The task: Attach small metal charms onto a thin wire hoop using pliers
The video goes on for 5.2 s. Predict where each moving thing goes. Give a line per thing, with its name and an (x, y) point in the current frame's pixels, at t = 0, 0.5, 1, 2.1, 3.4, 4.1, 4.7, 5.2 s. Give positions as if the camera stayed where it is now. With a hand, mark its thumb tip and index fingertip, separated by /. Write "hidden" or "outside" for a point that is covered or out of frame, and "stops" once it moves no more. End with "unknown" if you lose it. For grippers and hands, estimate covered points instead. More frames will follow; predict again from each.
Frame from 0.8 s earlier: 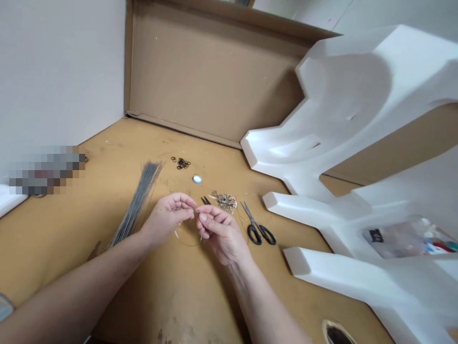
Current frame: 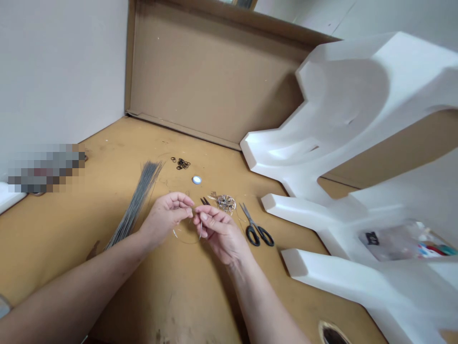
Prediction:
thin wire hoop: (187, 227) (188, 229) (187, 229) (188, 226) (188, 222) (188, 221) (191, 223) (188, 217)
yellow-handled pliers: (208, 204) (208, 204) (208, 204) (214, 216) (216, 204) (199, 205) stops
left hand: (192, 210)/(192, 205) (192, 211)/(192, 205) (192, 210)/(191, 205) (189, 205)/(185, 209) (190, 200)/(186, 206) (188, 196)/(186, 205) (189, 197)/(187, 204) (185, 193)/(183, 203)
right hand: (200, 214)/(197, 210) (202, 210)/(199, 211) (200, 211)/(198, 211) (216, 211)/(219, 216) (214, 203)/(217, 213) (204, 206)/(197, 209) (204, 205)/(189, 214) (203, 209)/(190, 212)

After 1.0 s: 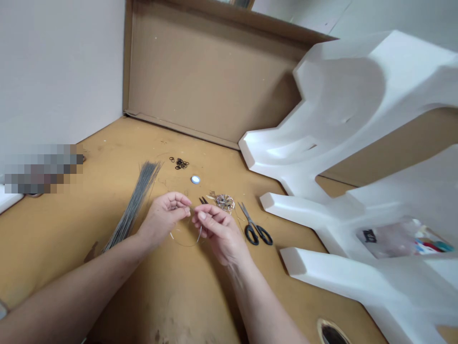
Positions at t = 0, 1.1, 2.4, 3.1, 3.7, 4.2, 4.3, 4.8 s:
thin wire hoop: (186, 229) (186, 226) (187, 222) (187, 221) (190, 223) (187, 217) stops
yellow-handled pliers: (205, 204) (213, 215) (214, 204) (198, 205) stops
left hand: (190, 210)/(190, 205) (188, 205)/(184, 209) (189, 200)/(184, 206) (186, 196)/(184, 205) (187, 197)/(186, 204) (183, 193)/(182, 203) stops
right hand: (198, 211)/(196, 211) (215, 210)/(218, 216) (212, 203)/(216, 213) (202, 206)/(195, 208) (203, 205)/(188, 214) (202, 209)/(189, 212) (201, 209)/(189, 213) (200, 210)/(194, 216)

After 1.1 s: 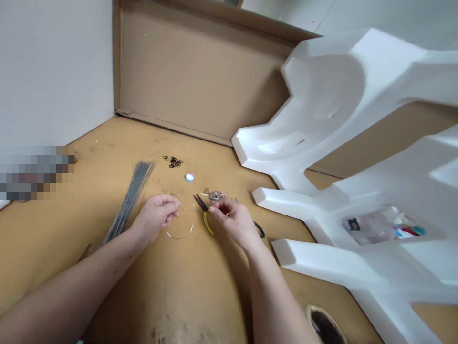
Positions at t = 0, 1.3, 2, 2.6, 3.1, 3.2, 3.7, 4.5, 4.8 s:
thin wire hoop: (180, 223) (181, 219) (180, 217) (183, 220) (180, 214) stops
yellow-handled pliers: (207, 211) (207, 200) (190, 201) stops
left hand: (182, 202)/(177, 206) (182, 197)/(178, 203) (179, 193)/(177, 202) (180, 194)/(179, 201) (176, 191)/(175, 200) (175, 191)/(174, 199) stops
right hand: (209, 206)/(212, 211) (206, 199)/(209, 208) (195, 203)/(189, 205) (196, 201)/(182, 211) (195, 205)/(183, 209) (194, 205)/(183, 210) (193, 206)/(188, 213) stops

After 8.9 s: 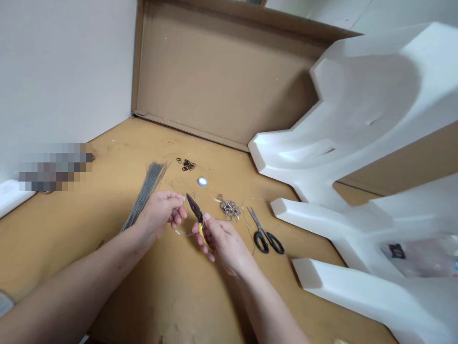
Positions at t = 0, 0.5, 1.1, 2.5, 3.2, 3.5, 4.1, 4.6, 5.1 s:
thin wire hoop: (187, 219) (186, 218) (188, 218) (196, 233) (203, 237) stops
left hand: (183, 198)/(184, 202) (183, 198)/(184, 202) (183, 198)/(182, 203) (198, 210)/(198, 212) (199, 214)/(202, 217) (198, 214)/(201, 219) stops
right hand: (201, 211)/(193, 230) (200, 214)/(201, 239) (199, 216)/(200, 233) (205, 217)/(203, 223) (209, 221)/(208, 222) stops

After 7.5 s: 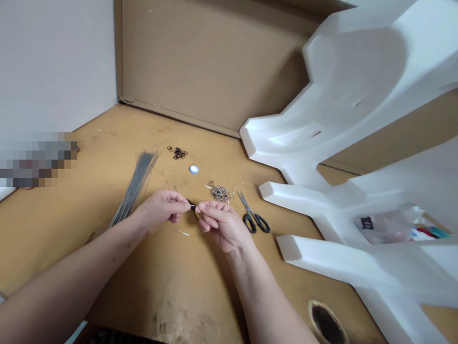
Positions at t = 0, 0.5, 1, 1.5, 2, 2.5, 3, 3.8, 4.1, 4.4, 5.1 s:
thin wire hoop: (192, 221) (191, 220) (189, 220) (186, 214) (182, 206) (181, 202) (183, 189) (179, 188) (183, 194) stops
yellow-handled pliers: (195, 208) (194, 207) (194, 208) (195, 207) (198, 210) (199, 205) (216, 191) (197, 201) (194, 203) (193, 204) (192, 206)
left hand: (190, 205)/(187, 209) (189, 204)/(187, 208) (191, 204)/(186, 209) (186, 198)/(182, 203) (181, 189)/(176, 193) (180, 186)/(176, 191) (178, 174)/(173, 179) (173, 175)/(169, 180) (176, 180)/(173, 185) stops
right hand: (198, 203)/(198, 210) (197, 202)/(196, 209) (197, 204)/(197, 210) (202, 199)/(196, 203) (211, 211)/(204, 205) (209, 206)/(208, 207) (223, 207)/(221, 197) (193, 206)/(193, 206) (191, 208)/(189, 206) (189, 209)/(187, 207) (188, 210)/(186, 209)

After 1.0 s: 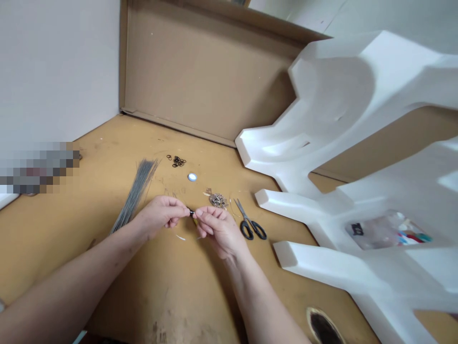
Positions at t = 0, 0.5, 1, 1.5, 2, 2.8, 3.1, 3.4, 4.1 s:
thin wire hoop: (188, 226) (185, 220) (182, 213) (181, 209) (182, 197) (179, 196) (182, 202) stops
yellow-handled pliers: (193, 215) (194, 213) (196, 217) (197, 212) (213, 198) (195, 208) (193, 210) (192, 212) (191, 213)
left hand: (191, 210)/(186, 215) (185, 205)/(182, 210) (181, 196)/(175, 200) (180, 193)/(175, 198) (178, 182)/(174, 187) (173, 183)/(169, 187) (176, 188)/(172, 192) stops
right hand: (196, 210)/(196, 216) (201, 206)/(195, 210) (209, 218)/(202, 212) (207, 213)/(206, 214) (221, 213)/(219, 204) (192, 213)/(191, 213) (190, 214)/(188, 213) (188, 215)/(186, 214) (187, 217)/(185, 216)

